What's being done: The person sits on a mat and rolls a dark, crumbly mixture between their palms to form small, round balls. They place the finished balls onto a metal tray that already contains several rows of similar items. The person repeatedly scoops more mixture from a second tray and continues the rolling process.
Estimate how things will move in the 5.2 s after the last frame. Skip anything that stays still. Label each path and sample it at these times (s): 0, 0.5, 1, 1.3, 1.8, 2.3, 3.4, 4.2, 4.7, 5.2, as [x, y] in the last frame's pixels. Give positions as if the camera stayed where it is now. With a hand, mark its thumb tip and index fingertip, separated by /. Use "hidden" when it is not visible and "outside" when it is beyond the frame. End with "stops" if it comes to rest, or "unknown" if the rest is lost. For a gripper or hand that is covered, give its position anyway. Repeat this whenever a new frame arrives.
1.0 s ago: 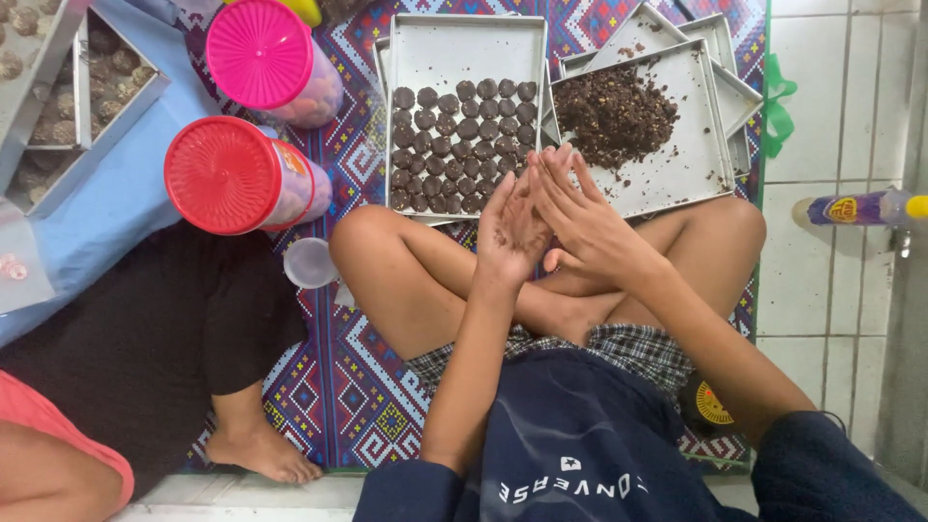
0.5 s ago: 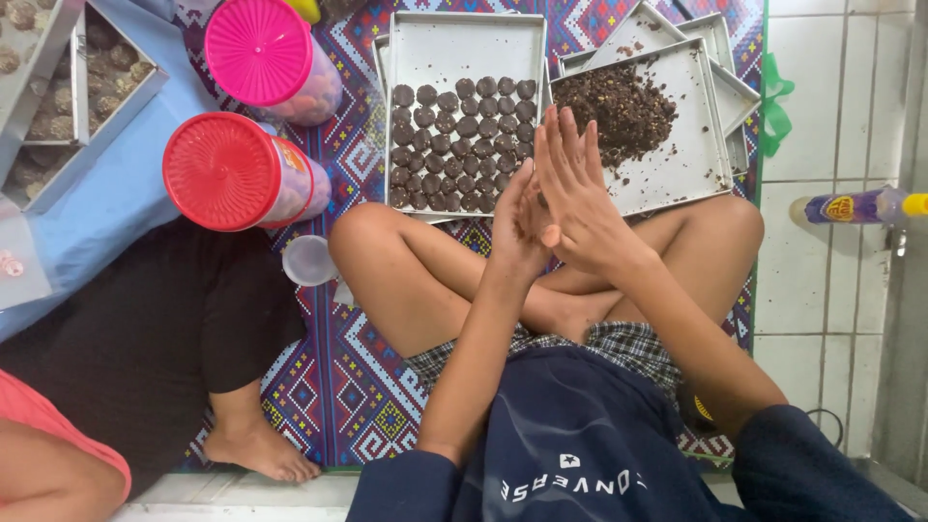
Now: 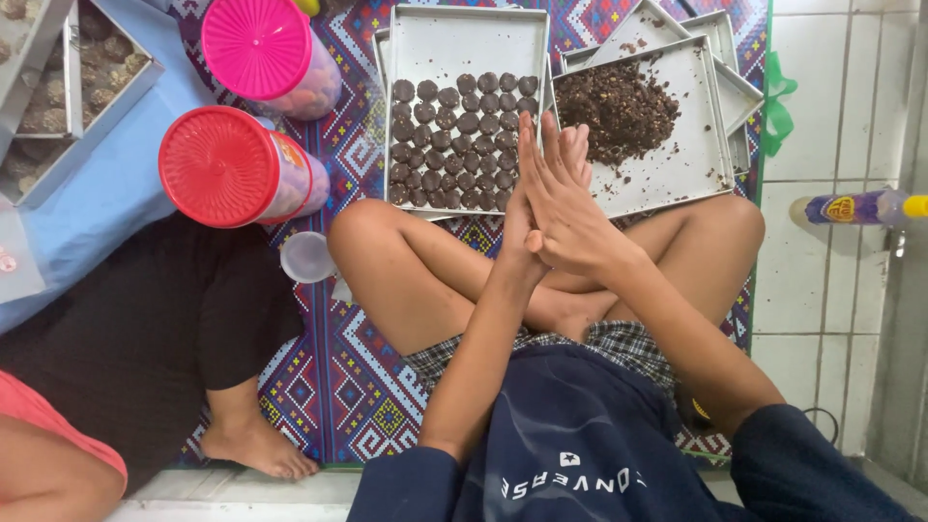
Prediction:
dark chocolate dough ball: hidden hidden hidden hidden hidden hidden hidden [516, 210] [469, 106] [427, 63]
left hand: [529, 224]/[551, 143] [524, 170]/[560, 134] [520, 159]/[551, 134] [520, 151]/[560, 139] [494, 165]/[564, 158] [496, 174]/[565, 166] [499, 165]/[570, 157] [471, 175]/[524, 154] [436, 194]/[480, 172] [419, 199]/[457, 176]
right hand: [517, 262]/[519, 132] [521, 249]/[523, 130] [532, 222]/[536, 110] [523, 245]/[524, 121] [530, 254]/[537, 136] [562, 235]/[555, 122] [538, 245]/[544, 138] [515, 217]/[515, 196] [481, 108]/[482, 102] [444, 57]/[448, 58]

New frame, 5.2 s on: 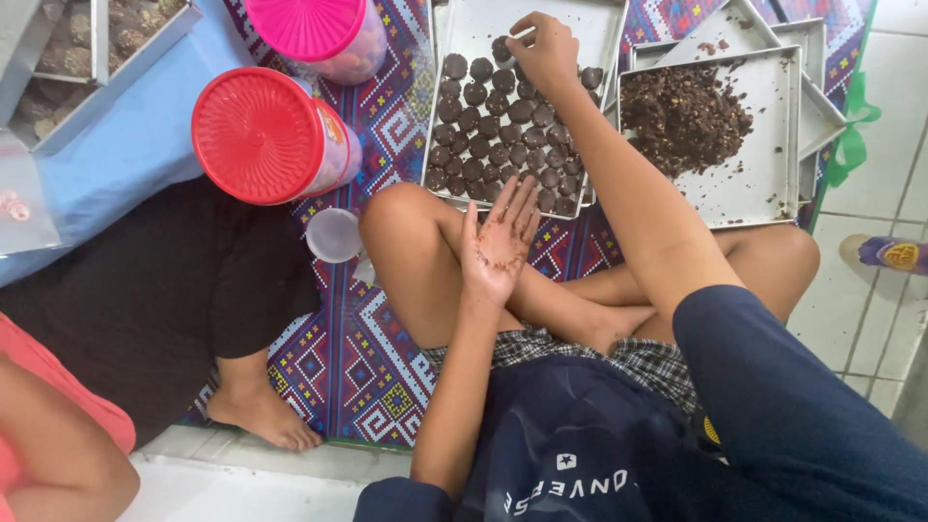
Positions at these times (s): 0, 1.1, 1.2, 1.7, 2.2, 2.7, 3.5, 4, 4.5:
dark chocolate dough ball: [503, 49] [548, 64] stops
left hand: [473, 199]/[516, 178] [517, 197]/[561, 179] [519, 199]/[560, 181] [522, 205]/[562, 186] [520, 204]/[559, 185] stops
right hand: [509, 39]/[513, 40] [705, 159]/[725, 127] [702, 163]/[726, 129] [709, 153]/[730, 126] [700, 156]/[725, 146] [707, 160]/[725, 142] [705, 168]/[719, 149] [706, 172]/[722, 155] [705, 185]/[706, 171]

